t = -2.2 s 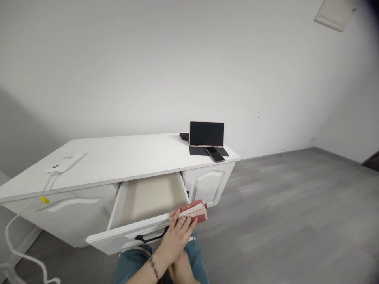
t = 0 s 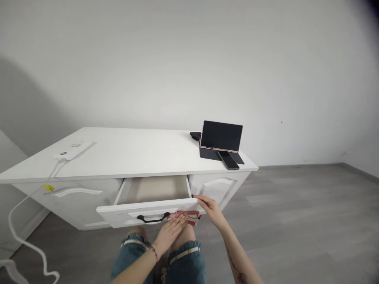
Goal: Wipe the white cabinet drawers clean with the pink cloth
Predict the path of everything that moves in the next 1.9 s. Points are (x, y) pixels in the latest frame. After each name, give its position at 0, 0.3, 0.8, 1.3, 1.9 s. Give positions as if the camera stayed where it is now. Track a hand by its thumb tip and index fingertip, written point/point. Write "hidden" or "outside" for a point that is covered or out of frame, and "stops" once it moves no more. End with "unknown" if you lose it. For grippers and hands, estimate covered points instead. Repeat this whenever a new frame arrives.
pink patterned cloth: (187, 218) (166, 221) (119, 219) (155, 213) (118, 216)
left hand: (173, 228)/(188, 221) (150, 233)/(165, 225) (106, 233)/(119, 223) (138, 225)/(158, 215) (114, 233)/(120, 218)
right hand: (199, 200)/(194, 197) (198, 201)/(194, 197) (196, 202)/(194, 198) (197, 201)/(194, 198) (182, 201)/(182, 196)

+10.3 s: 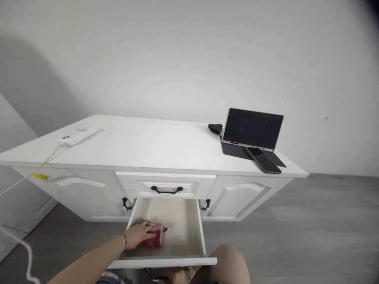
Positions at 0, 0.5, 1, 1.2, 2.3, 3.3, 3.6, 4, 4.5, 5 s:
pink patterned cloth: (154, 235) (156, 238) (137, 227) (110, 231) (186, 224) (195, 238) (195, 236) (166, 236) (132, 237) (153, 231)
white drawer with black handle: (163, 263) (160, 263) (155, 263) (158, 251) (161, 230) (166, 227) (165, 227) (164, 228) (162, 232) (162, 232)
left hand: (141, 243)/(156, 236) (148, 243)/(159, 236) (129, 229)/(136, 225) (99, 240)/(107, 227) (179, 239)/(186, 227) (196, 242)/(194, 233) (197, 235)/(195, 234) unknown

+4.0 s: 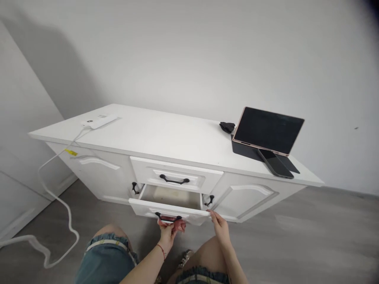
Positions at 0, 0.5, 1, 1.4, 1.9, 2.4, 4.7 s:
pink patterned cloth: (169, 221) (139, 216) (158, 214) (186, 218) (199, 219) (193, 228) hidden
white drawer with black handle: (169, 212) (166, 215) (167, 215) (166, 212) (169, 212) (169, 214) (169, 192)

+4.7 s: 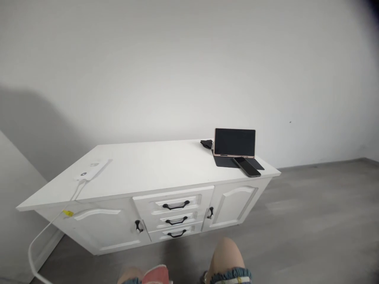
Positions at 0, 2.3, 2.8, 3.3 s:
white drawer with black handle: (175, 202) (176, 202) (178, 221) (181, 241)

